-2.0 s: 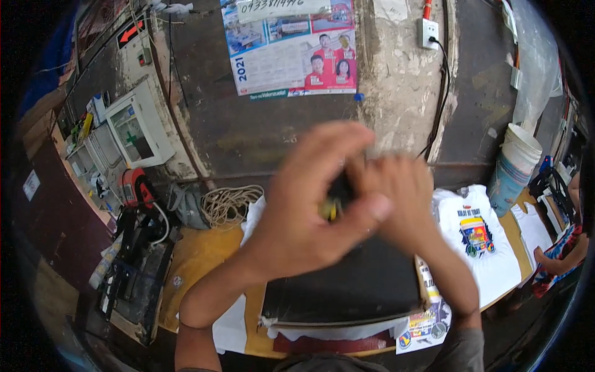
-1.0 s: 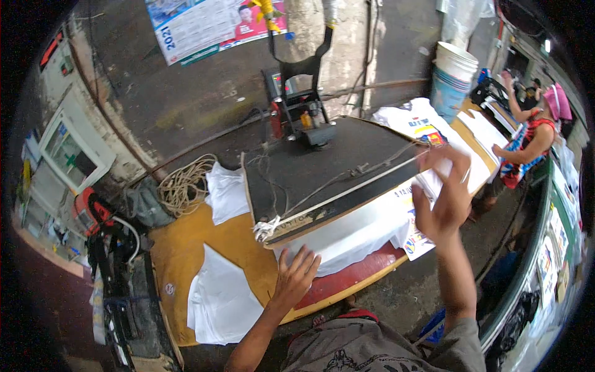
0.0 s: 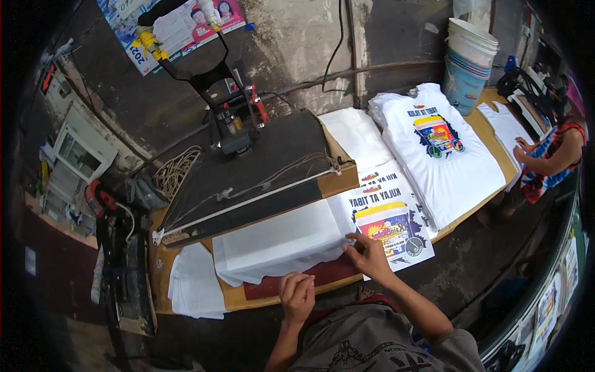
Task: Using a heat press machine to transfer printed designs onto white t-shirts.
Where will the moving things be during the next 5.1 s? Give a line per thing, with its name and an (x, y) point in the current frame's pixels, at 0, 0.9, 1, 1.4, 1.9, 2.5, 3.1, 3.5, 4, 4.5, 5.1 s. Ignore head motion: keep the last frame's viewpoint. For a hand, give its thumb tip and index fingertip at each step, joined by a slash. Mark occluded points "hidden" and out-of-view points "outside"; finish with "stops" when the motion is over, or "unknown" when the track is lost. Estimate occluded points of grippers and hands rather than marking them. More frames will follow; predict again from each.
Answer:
white transfer paper sheet: (281, 234) (281, 234) (272, 231) (298, 247) (330, 251) (432, 204) (368, 143) (348, 146) (346, 139) (343, 135) (352, 134)
white shirt with colorful print: (286, 258) (286, 258) (286, 258) (286, 258) (286, 258) (286, 258) (286, 258) (286, 258) (286, 258) (286, 258) (287, 245)
left hand: (310, 283)/(311, 279) (291, 316)/(292, 312) (287, 320)/(287, 317) (252, 303)/(261, 286) (320, 297)/(322, 287) (319, 297)/(320, 293) (328, 325)/(324, 322) (325, 335)/(321, 331) (304, 337)/(303, 334) (295, 329)/(293, 325) (245, 307)/(246, 306)
right hand: (346, 247)/(348, 240) (340, 226)/(350, 225) (336, 227)/(345, 226) (387, 262)/(389, 267) (392, 274)/(389, 271) (446, 168)/(448, 163) (387, 175)/(391, 169) (347, 171)/(353, 164) (344, 169)/(351, 163) (336, 165)/(346, 164) (347, 205)/(343, 209)

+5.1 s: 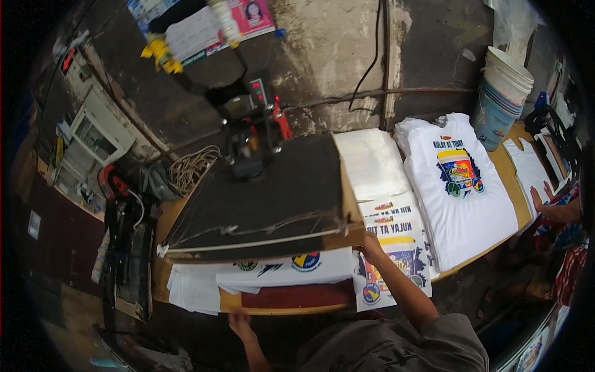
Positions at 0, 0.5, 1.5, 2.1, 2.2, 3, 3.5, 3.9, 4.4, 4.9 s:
white shirt with colorful print: (288, 268) (293, 265) (492, 206) (492, 149) (484, 168) (455, 194) (456, 199) (474, 192) (460, 192) (460, 192)
left hand: (240, 313)/(240, 312) (199, 281)/(200, 277) (436, 197)/(409, 173) (478, 154)/(462, 124) (465, 178)/(450, 152) (431, 248)/(431, 242) (427, 272)/(425, 252) (453, 277)/(450, 267) unknown
right hand: (356, 233)/(352, 235) (382, 264)/(375, 258) (571, 155)/(571, 147) (557, 139)/(555, 124) (547, 154)/(545, 139) (505, 216)/(505, 210) (510, 226)/(508, 213) (502, 232)/(503, 222) unknown

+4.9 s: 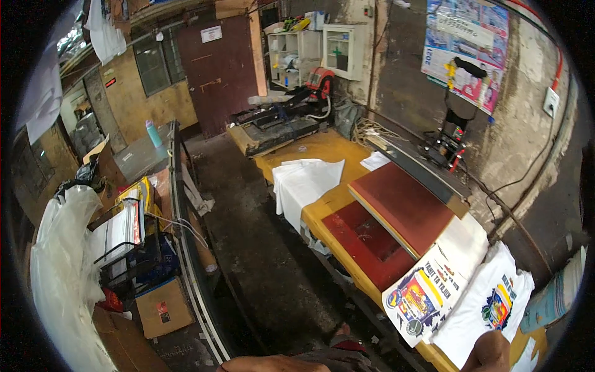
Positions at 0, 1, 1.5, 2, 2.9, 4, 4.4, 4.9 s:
plain white shirt: (303, 184) (303, 184) (303, 184) (310, 176) (347, 238) (346, 263) (322, 241) (321, 215)
left hand: outside (325, 157)/(326, 161) (308, 161)/(308, 160) (316, 191)/(316, 193) (347, 225)/(348, 227) (325, 250)/(326, 247) (340, 190)/(342, 191) (353, 189)/(353, 188)

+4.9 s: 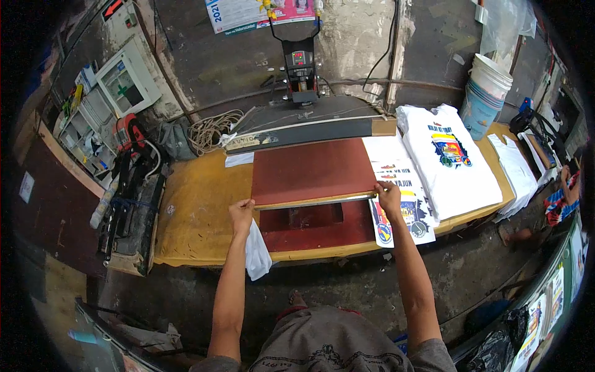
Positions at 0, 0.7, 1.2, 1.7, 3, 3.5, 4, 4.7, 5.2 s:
plain white shirt: (257, 253) (269, 256) (343, 302) (411, 301) (378, 331) (411, 329) (403, 309) (392, 278) (381, 292)
left hand: (253, 200)/(251, 200) (246, 209)/(244, 206) (350, 294)/(353, 286) (326, 303)/(334, 293) (287, 281)/(295, 278) (312, 296)/(321, 291) (355, 295)/(360, 290) (383, 270)/(382, 263) (364, 295)/(358, 283)
right hand: (377, 184)/(377, 183) (386, 192)/(388, 189) (339, 314)/(334, 298) (418, 315)/(416, 308) (394, 332)/(391, 338) (374, 342)/(374, 346) (395, 308)/(394, 312) (406, 274)/(405, 268) (383, 280)/(382, 274)

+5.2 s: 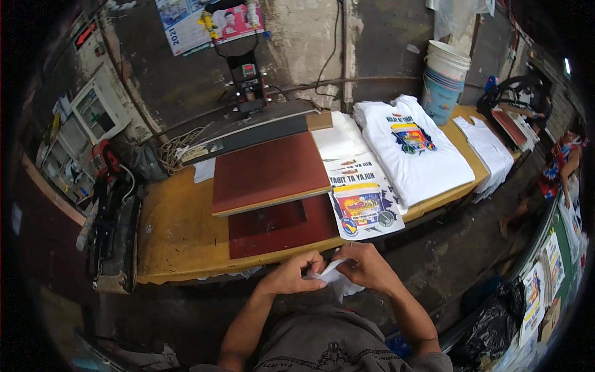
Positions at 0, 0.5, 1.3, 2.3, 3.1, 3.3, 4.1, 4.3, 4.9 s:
plain white shirt: (337, 279) (311, 275) (265, 211) (265, 243) (268, 203) (270, 209) (287, 267) (283, 270) (281, 260)
left hand: (322, 284)/(314, 273) (288, 270)/(289, 267) (184, 197)/(190, 193) (211, 258)/(205, 245) (205, 227)/(204, 216) (210, 233)/(209, 222) (221, 289)/(221, 285) (202, 276)/(200, 273) (201, 275)/(185, 249)
right hand: (341, 269)/(337, 262) (365, 263)/(362, 252) (352, 160)/(348, 157) (358, 230)/(356, 216) (351, 182)/(350, 177) (347, 196)/(343, 191) (359, 255)/(359, 251) (371, 235)/(371, 229) (377, 229)/(375, 198)

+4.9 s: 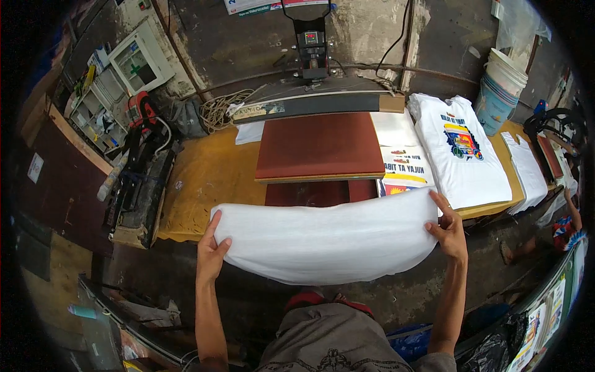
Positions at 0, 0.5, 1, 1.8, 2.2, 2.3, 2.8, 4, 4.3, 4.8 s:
plain white shirt: (325, 242) (322, 190) (321, 175) (321, 183) (321, 177) (319, 169) (319, 166) (315, 168) (320, 177) (321, 181)
left hand: (232, 243)/(220, 213) (231, 195)/(220, 163) (244, 133)/(242, 129) (251, 132)/(251, 133) (250, 169)/(253, 170) (250, 179)/(248, 170) (242, 184)/(240, 172) (243, 159)/(244, 159) (264, 152)/(277, 154) (253, 163)/(253, 145)
right hand: (425, 228)/(430, 196) (426, 169)/(426, 139) (387, 115)/(386, 109) (383, 119)/(383, 118) (391, 159)/(387, 162) (391, 172)/(394, 161) (398, 175)/(410, 154) (400, 169)/(400, 165) (398, 156)/(397, 156) (394, 150)/(392, 151)

